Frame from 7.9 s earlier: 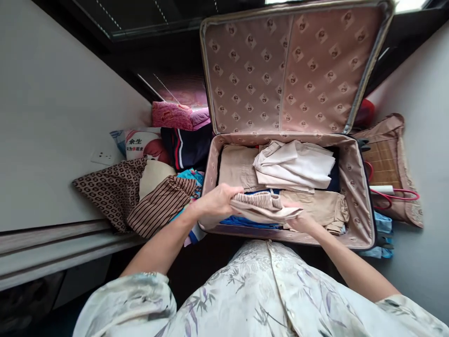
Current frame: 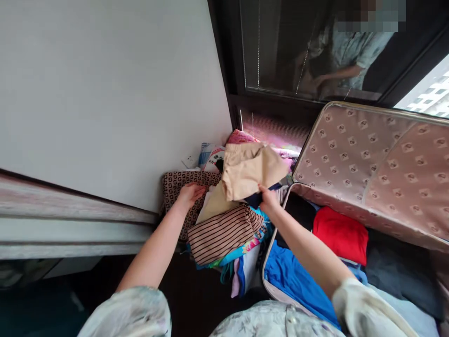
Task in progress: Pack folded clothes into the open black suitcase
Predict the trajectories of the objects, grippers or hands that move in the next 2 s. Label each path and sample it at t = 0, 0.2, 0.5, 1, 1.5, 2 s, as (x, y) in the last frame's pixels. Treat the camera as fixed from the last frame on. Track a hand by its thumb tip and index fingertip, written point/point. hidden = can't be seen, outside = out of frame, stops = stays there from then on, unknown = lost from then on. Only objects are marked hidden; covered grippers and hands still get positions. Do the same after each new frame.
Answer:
tan folded shorts: (251, 170) (245, 180) (242, 178) stops
left hand: (200, 188)/(198, 183) (187, 197)/(185, 193) (205, 213)/(202, 209) (298, 280)/(302, 281) (290, 271)/(292, 268) (288, 269)/(289, 267)
right hand: (259, 185)/(261, 182) (246, 193)/(251, 190) (279, 217)/(281, 216) (354, 264)/(358, 247) (341, 245)/(336, 237) (339, 252)/(332, 233)

